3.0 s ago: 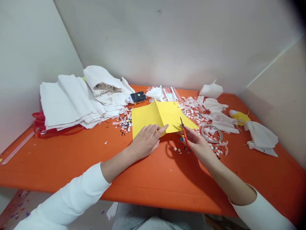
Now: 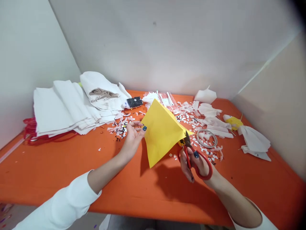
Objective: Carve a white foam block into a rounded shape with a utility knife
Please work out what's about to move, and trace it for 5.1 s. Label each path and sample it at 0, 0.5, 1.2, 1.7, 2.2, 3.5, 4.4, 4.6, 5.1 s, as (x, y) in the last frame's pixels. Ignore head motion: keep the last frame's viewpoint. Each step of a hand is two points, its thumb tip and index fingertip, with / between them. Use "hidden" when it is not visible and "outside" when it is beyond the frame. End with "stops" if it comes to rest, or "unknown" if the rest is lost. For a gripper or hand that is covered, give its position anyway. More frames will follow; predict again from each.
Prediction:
yellow paper sheet: (161, 130) (174, 133) (138, 106) (161, 117) (154, 132) (164, 166) (154, 138) (150, 133) (139, 123)
red-handled scissors: (191, 153) (202, 152) (210, 132) (197, 135) (183, 142) (196, 132) (183, 141) (182, 142) (186, 141)
left hand: (145, 129)/(140, 125) (158, 140)/(173, 159) (130, 115)/(128, 113) (147, 129)/(144, 119) (147, 130)/(147, 126) (162, 154)/(162, 153) (148, 133)/(146, 131) (143, 128)/(142, 126) (135, 121)/(135, 118)
right hand: (192, 151)/(185, 164) (205, 156)/(191, 169) (210, 142)/(201, 141) (182, 137)/(185, 134) (173, 144)/(174, 141) (186, 131)/(189, 135) (173, 144)/(177, 144) (171, 147)/(175, 148) (179, 140)/(178, 147)

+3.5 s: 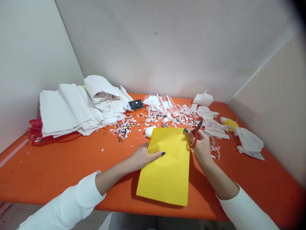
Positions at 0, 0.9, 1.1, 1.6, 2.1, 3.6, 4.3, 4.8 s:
yellow paper sheet: (166, 165) (156, 138) (152, 134) (142, 124) (145, 127) (138, 121) (139, 121) (147, 139)
red-handled scissors: (196, 133) (183, 141) (182, 142) (186, 140) (185, 149) (180, 149) (181, 149) (184, 149)
left hand: (164, 153)/(163, 153) (150, 134)/(149, 132) (146, 128)/(144, 127) (138, 123)/(137, 119) (141, 126)/(141, 122) (134, 119)/(132, 117) (135, 120)/(132, 116) (142, 132)/(138, 124)
right hand: (186, 132)/(188, 135) (174, 144)/(177, 144) (172, 147)/(176, 148) (180, 140)/(179, 146) (188, 147)/(181, 165) (183, 141)/(177, 163) (183, 142)/(179, 165) (186, 144)/(184, 168)

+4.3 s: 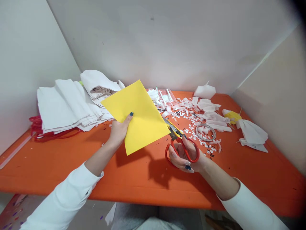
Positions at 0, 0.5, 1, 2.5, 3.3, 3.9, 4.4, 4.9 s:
yellow paper sheet: (136, 116) (145, 134) (147, 132) (147, 132) (147, 132) (147, 132) (147, 132) (146, 135)
red-handled scissors: (179, 142) (182, 142) (169, 152) (167, 153) (167, 154) (167, 153) (180, 134) (171, 141)
left hand: (132, 114)/(130, 111) (140, 126)/(136, 119) (161, 141)/(159, 142) (156, 141)/(155, 143) (149, 134)/(151, 136) (115, 114)/(116, 115) (127, 121)/(129, 123) (138, 127)/(133, 117)
right hand: (181, 135)/(176, 158) (184, 137)/(182, 161) (170, 149)/(166, 168) (168, 151)/(165, 169) (168, 151)/(165, 169) (168, 150)/(164, 166) (172, 138)/(174, 137) (165, 145)/(169, 145)

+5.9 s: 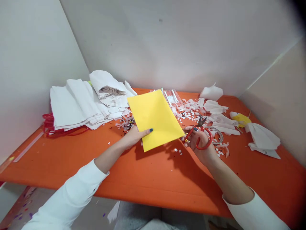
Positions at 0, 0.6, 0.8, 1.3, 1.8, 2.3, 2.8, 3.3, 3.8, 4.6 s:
yellow paper sheet: (155, 119) (152, 115) (154, 117) (155, 118) (155, 118) (155, 118) (155, 118) (155, 119) (148, 114) (150, 117)
red-handled scissors: (199, 130) (188, 141) (190, 141) (192, 140) (192, 140) (192, 141) (192, 141) (190, 140) stops
left hand: (153, 131)/(153, 126) (149, 128)/(150, 122) (150, 129)/(151, 123) (150, 130)/(152, 123) (150, 130)/(152, 124) (150, 130)/(152, 123) (151, 130)/(152, 124) (152, 132)/(151, 130) (148, 131)/(144, 132) (148, 134)/(145, 133)
right hand: (193, 130)/(187, 131) (196, 138)/(175, 150) (201, 137)/(179, 153) (203, 135)/(180, 152) (203, 135)/(180, 152) (204, 134)/(183, 153) (204, 135)/(182, 153) (200, 134)/(179, 153) (196, 139)/(178, 157) (198, 138)/(179, 157)

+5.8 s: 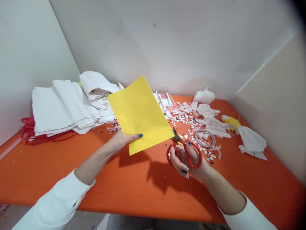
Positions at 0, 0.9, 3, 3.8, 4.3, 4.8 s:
left hand: (142, 134)/(141, 124) (139, 128)/(142, 125) (142, 135)/(139, 129) (142, 137)/(140, 130) (140, 138)/(136, 130) (139, 137)/(137, 128)
right hand: (185, 141)/(173, 159) (181, 142)/(171, 161) (185, 142)/(175, 162) (186, 142)/(174, 163) (186, 142)/(175, 166) (182, 145)/(175, 161)

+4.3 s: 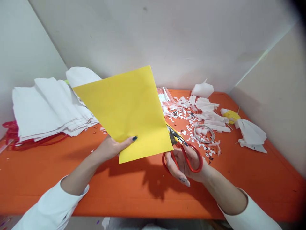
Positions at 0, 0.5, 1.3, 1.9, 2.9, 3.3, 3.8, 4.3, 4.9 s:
yellow paper sheet: (129, 114) (129, 113) (138, 122) (137, 120) (134, 124) (129, 122) (137, 128) (136, 128) (138, 131)
red-handled scissors: (179, 147) (176, 147) (178, 146) (179, 146) (174, 144) (173, 142) (184, 150) (183, 152) (180, 147)
left hand: (134, 139)/(131, 129) (133, 138)/(131, 127) (137, 140)/(139, 132) (138, 142)/(139, 134) (132, 128)/(127, 121) (129, 127)/(124, 120) (131, 128)/(133, 122) (131, 128)/(132, 122) (134, 131)/(132, 123)
right hand: (183, 142)/(172, 167) (180, 145)/(172, 162) (183, 144)/(174, 166) (183, 141)/(174, 163) (173, 144)/(171, 157) (175, 143)/(165, 153) (190, 138)/(181, 174) (184, 145)/(179, 176) (183, 141)/(178, 169)

